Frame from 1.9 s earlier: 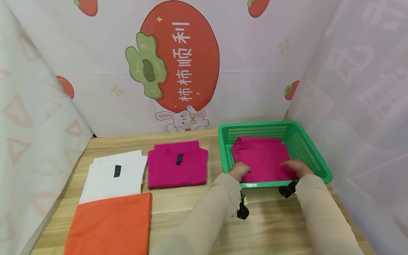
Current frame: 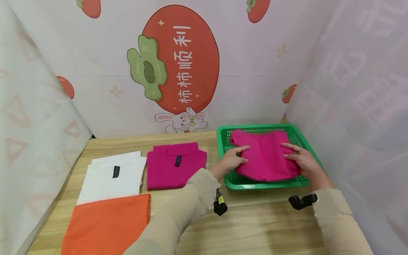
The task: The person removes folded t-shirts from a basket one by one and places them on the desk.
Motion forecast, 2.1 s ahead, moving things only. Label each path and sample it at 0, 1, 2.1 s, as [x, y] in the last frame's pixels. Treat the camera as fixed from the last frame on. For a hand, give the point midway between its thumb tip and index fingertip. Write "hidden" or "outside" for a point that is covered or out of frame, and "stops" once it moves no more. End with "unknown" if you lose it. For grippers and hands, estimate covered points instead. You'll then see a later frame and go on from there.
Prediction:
folded magenta t-shirt: [265, 156] [195, 182] [183, 221]
left hand: [250, 154] [175, 188] [160, 230]
right hand: [281, 148] [218, 178] [211, 221]

